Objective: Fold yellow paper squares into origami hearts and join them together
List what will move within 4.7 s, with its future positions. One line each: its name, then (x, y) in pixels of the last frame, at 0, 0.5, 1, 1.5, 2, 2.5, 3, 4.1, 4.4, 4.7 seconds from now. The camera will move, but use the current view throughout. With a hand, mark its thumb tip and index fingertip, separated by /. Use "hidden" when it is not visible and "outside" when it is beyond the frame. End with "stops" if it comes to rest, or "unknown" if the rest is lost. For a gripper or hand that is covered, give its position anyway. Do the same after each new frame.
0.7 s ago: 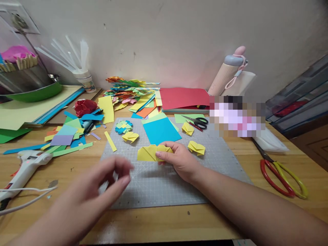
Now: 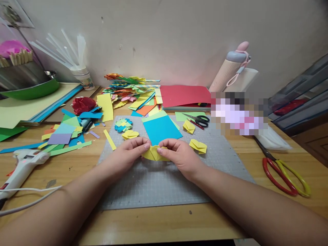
yellow origami heart: (153, 153) (155, 150) (156, 154) (157, 148) (161, 144) (162, 148) (162, 147) (150, 143) stops
left hand: (152, 144)/(151, 151) (152, 149)/(151, 143) (151, 154)/(152, 157) (151, 156)/(148, 162) (153, 147)/(150, 153) (154, 152)/(148, 158) (154, 152)/(147, 159) (157, 152)/(150, 157) stops
right hand: (157, 150)/(159, 150) (159, 148)/(162, 149) (158, 155)/(159, 157) (160, 143)/(154, 159) (156, 151)/(157, 156) (155, 151)/(153, 159) (150, 158)/(152, 164) (153, 152)/(159, 157) (153, 153)/(158, 159) (154, 152)/(157, 159)

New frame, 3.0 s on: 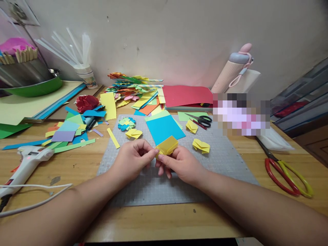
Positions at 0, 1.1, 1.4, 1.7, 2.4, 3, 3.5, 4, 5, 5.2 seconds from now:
yellow origami heart: (167, 146) (155, 142) (155, 143) (154, 143) (151, 144) (152, 146) (152, 144) (156, 154) (164, 160) (165, 161)
left hand: (159, 150)/(152, 157) (162, 150)/(155, 155) (162, 152)/(155, 156) (160, 151)/(155, 157) (157, 150)/(151, 160) (159, 150)/(151, 163) (159, 150)/(151, 161) (162, 153)/(160, 157) (158, 155)/(156, 159) (156, 157)/(153, 162)
right hand: (156, 155)/(156, 162) (158, 150)/(163, 155) (158, 151)/(162, 157) (159, 150)/(162, 157) (158, 154)/(162, 160) (157, 157)/(163, 161) (160, 155)/(166, 162) (166, 152)/(175, 161) (162, 159)/(168, 167) (162, 161)/(170, 170)

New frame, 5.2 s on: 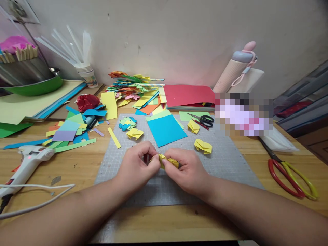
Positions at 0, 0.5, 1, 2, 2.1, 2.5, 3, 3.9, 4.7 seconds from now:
yellow origami heart: (167, 161) (165, 162) (166, 161) (159, 142) (159, 142) (159, 142) (160, 145) (158, 147) (161, 151)
left hand: (158, 158)/(154, 163) (160, 152)/(159, 158) (162, 150)/(153, 159) (162, 149)/(156, 155) (161, 148)/(156, 153) (161, 148)/(155, 153) (164, 152)/(159, 157) (162, 154)/(159, 158) (164, 159)/(164, 162)
right hand: (164, 162)/(172, 171) (164, 156)/(167, 161) (165, 155)/(164, 162) (161, 152)/(163, 152) (161, 150)/(164, 154) (161, 150)/(165, 155) (161, 151)/(169, 156) (159, 156)/(164, 162) (168, 153)/(164, 167)

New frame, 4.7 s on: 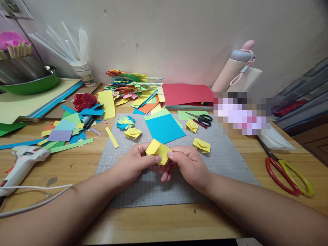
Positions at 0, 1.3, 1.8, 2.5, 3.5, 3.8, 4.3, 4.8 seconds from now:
yellow origami heart: (159, 150) (158, 153) (158, 156) (158, 151) (163, 150) (164, 153) (164, 154) (163, 156)
left hand: (163, 158)/(162, 162) (157, 144)/(160, 156) (161, 150)/(154, 160) (160, 148)/(152, 156) (159, 151)/(156, 157) (161, 151)/(156, 156) (160, 153)/(155, 156) (160, 155)/(153, 161)
right hand: (166, 153)/(162, 167) (165, 150)/(169, 156) (162, 152)/(167, 161) (158, 157)/(160, 159) (161, 152)/(166, 159) (162, 156)/(165, 160) (162, 156)/(165, 162) (160, 159)/(162, 164)

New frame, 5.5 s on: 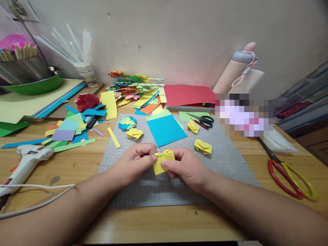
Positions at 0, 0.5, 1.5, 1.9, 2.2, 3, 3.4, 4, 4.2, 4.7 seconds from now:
yellow origami heart: (163, 161) (166, 158) (160, 155) (160, 152) (163, 147) (166, 147) (166, 148) (166, 148) (165, 148) (163, 151)
yellow origami heart: (135, 134) (135, 134) (135, 134) (136, 136) (146, 141) (152, 150) (153, 152) (153, 152) (153, 152) (153, 156)
left hand: (159, 156)/(149, 166) (162, 156)/(160, 156) (140, 130)/(138, 129) (139, 136)/(137, 127) (150, 139)/(146, 136) (156, 145)/(154, 146) (158, 146)/(154, 147) (159, 146)/(154, 147) (159, 147)/(154, 148) (162, 152)/(158, 154)
right hand: (161, 164)/(169, 170) (164, 157)/(162, 168) (161, 154)/(165, 156) (162, 153)/(160, 142) (165, 146)/(163, 142) (165, 148)/(164, 140) (165, 147)/(163, 140) (165, 148)/(164, 142) (164, 148)/(164, 142) (163, 151)/(161, 145)

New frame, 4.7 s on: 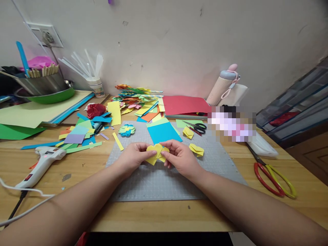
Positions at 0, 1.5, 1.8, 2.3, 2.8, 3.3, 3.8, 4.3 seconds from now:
yellow origami heart: (161, 152) (160, 149) (159, 148) (155, 141) (156, 142) (157, 142) (157, 143) (158, 145)
yellow origami heart: (152, 154) (150, 151) (150, 151) (146, 145) (147, 147) (148, 147) (150, 149) (152, 152)
yellow origami heart: (196, 150) hidden (195, 151) (165, 150) (161, 149) stops
left hand: (160, 152)/(157, 154) (158, 148)/(154, 151) (157, 147)/(153, 150) (152, 141)/(151, 143) (154, 142)/(151, 145) (154, 144)/(153, 145) (155, 145)/(154, 147) (157, 149)/(156, 150)

